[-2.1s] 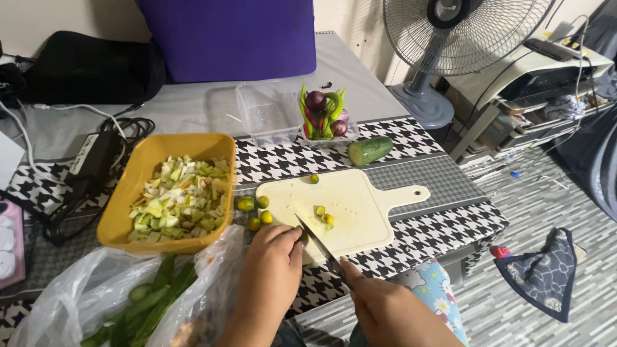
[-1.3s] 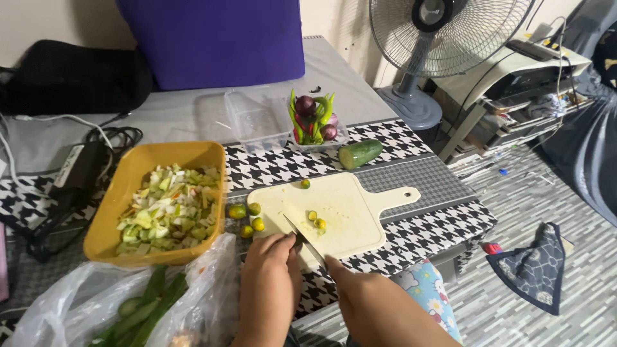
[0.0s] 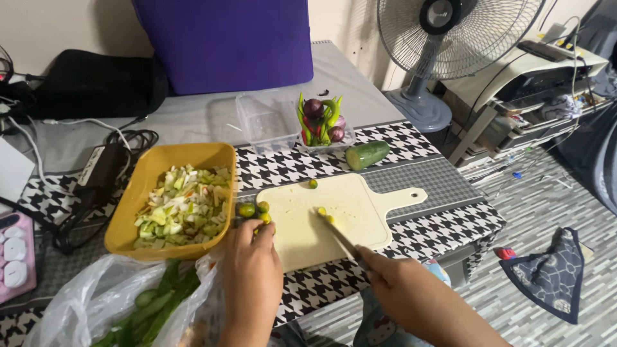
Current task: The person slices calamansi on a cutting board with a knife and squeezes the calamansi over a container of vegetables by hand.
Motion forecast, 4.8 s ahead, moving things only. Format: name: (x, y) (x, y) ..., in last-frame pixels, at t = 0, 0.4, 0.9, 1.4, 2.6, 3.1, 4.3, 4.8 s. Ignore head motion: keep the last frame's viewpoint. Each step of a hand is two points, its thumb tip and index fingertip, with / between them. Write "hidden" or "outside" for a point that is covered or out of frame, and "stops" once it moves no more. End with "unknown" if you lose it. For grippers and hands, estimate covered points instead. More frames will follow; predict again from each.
kitchen knife: (346, 242) (340, 242) (345, 243) (339, 239) (326, 244) (313, 227) (350, 237) (371, 215)
small green calamansi: (312, 183) (312, 183) (311, 201) (309, 218) (306, 229) (304, 231) (279, 219) (278, 227)
left hand: (270, 245)/(269, 227) (286, 242)/(280, 219) (316, 188)/(309, 183) (311, 225)/(310, 211) (303, 236)/(304, 231) (288, 247)/(301, 228) (288, 233)/(290, 212) (321, 217)/(327, 189)
right hand: (366, 275)/(356, 247) (364, 279)/(352, 252) (371, 280)/(357, 262) (366, 274)/(352, 250) (358, 287)/(341, 255) (336, 261)/(320, 232) (380, 275)/(362, 247) (407, 246)/(388, 220)

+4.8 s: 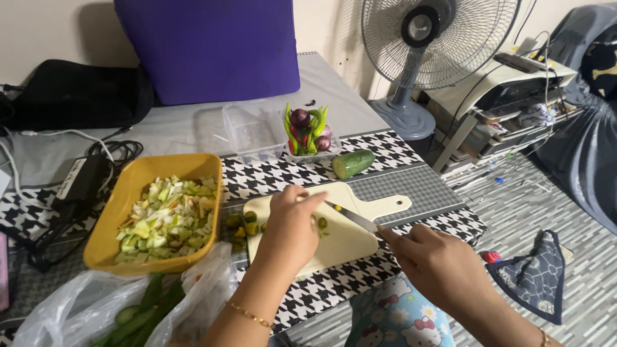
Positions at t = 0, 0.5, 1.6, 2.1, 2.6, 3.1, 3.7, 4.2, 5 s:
kitchen knife: (361, 221) (379, 232) (363, 235) (346, 245) (331, 245) (336, 243) (353, 239) (342, 243) (327, 227)
cut calamansi ends: (322, 224) (316, 219) hidden (178, 288) outside stops
left hand: (312, 223)/(317, 196) (317, 231)/(327, 212) (291, 232)/(298, 222) (169, 287)/(198, 262) (148, 292)/(167, 266) (207, 309)/(203, 294) (314, 255)/(311, 254) (293, 250)/(284, 252) (215, 261)/(221, 259)
right hand: (397, 250)/(378, 225) (412, 263)/(403, 238) (398, 272)/(387, 240) (372, 277)/(369, 260) (357, 278)/(356, 260) (355, 275)/(357, 276) (374, 268)/(372, 257) (363, 272)/(360, 257) (349, 252)/(341, 229)

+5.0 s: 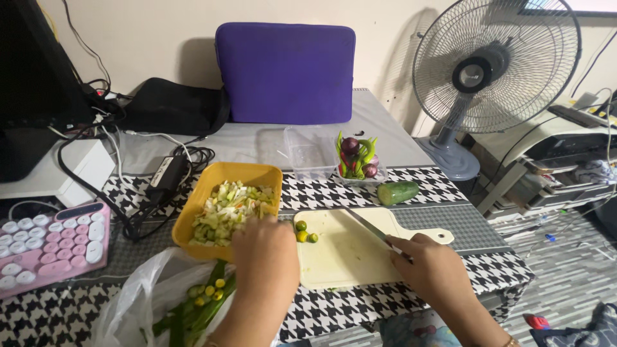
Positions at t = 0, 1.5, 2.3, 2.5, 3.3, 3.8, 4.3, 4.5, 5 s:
yellow-green calamansi: hidden (243, 184) hidden hidden hidden (236, 181) (234, 192) (233, 196) (230, 205)
left hand: (282, 239)/(285, 240) (224, 188)/(236, 191) (224, 195)/(230, 192) (224, 197)/(231, 193) (225, 195)/(235, 190) (227, 195)/(240, 193) (226, 196)/(233, 193) stops
right hand: (394, 256)/(387, 236) (250, 195)/(242, 180) (239, 195)/(249, 189) (234, 192)/(248, 188) (237, 195)/(235, 189) (246, 188)/(240, 178) (230, 192)/(241, 188) (224, 195)/(240, 190) (269, 184)/(260, 180)

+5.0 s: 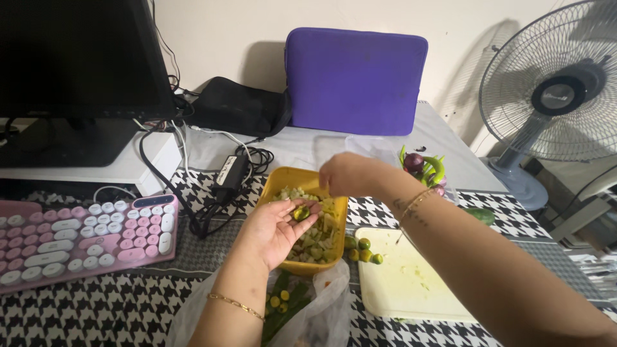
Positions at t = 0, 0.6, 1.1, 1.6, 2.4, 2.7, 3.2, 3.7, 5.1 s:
yellow-green calamansi: (301, 213) (300, 213) (300, 213) (301, 213) (299, 215) (298, 213) (289, 203) (292, 204) (292, 194)
left hand: (289, 202)/(298, 199) (288, 200)/(297, 198) (286, 198)/(297, 198) (286, 199)/(294, 198) (286, 200)/(298, 196) (285, 199)/(294, 196) (272, 193)/(287, 190) (275, 194)/(289, 193) (281, 197)/(297, 191)
right hand: (335, 194)/(326, 188) (335, 212)/(321, 200) (331, 197)/(320, 194) (339, 205)/(319, 193) (329, 211)/(320, 202) (337, 204)/(325, 191) (325, 240)/(317, 224) (307, 274)/(300, 265) (295, 196)/(297, 188)

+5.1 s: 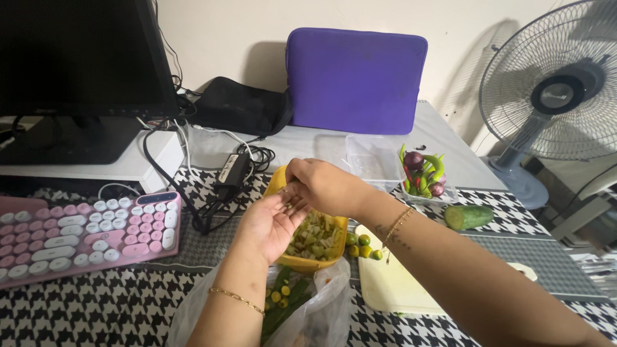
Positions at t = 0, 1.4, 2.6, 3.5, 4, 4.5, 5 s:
yellow-green calamansi: (292, 189) hidden (296, 205) (293, 193) (307, 200) (303, 199) (307, 189)
left hand: (281, 193)/(297, 187) (287, 189)/(303, 184) (285, 193)/(300, 188) (289, 177)/(299, 177) (299, 187)/(312, 186) (294, 191)/(304, 188) (297, 187)/(305, 184)
right hand: (295, 191)/(297, 183) (306, 194)/(319, 191) (307, 198)/(303, 177) (346, 248)/(340, 247) (313, 186)/(319, 177) (307, 208)/(313, 198) (312, 192)/(311, 184)

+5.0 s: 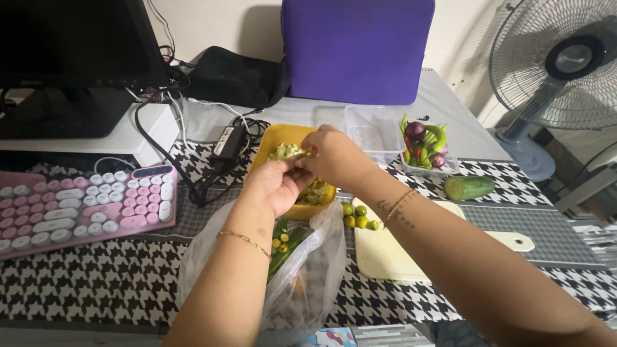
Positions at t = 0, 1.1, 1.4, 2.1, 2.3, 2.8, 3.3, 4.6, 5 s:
left hand: (293, 159)/(301, 155) (290, 156)/(295, 156) (288, 158)/(292, 157) (288, 160)/(304, 156) (292, 161)/(305, 156) (292, 161)/(303, 160) (288, 160)/(306, 157) (274, 240)/(293, 225) (275, 227)/(282, 221)
right hand: (306, 162)/(305, 154) (303, 166)/(306, 159) (301, 168)/(298, 155) (297, 150)/(307, 149) (299, 147)/(312, 147) (297, 160)/(303, 154) (301, 163)/(304, 159) (312, 224)/(303, 214) (369, 216)/(364, 204)

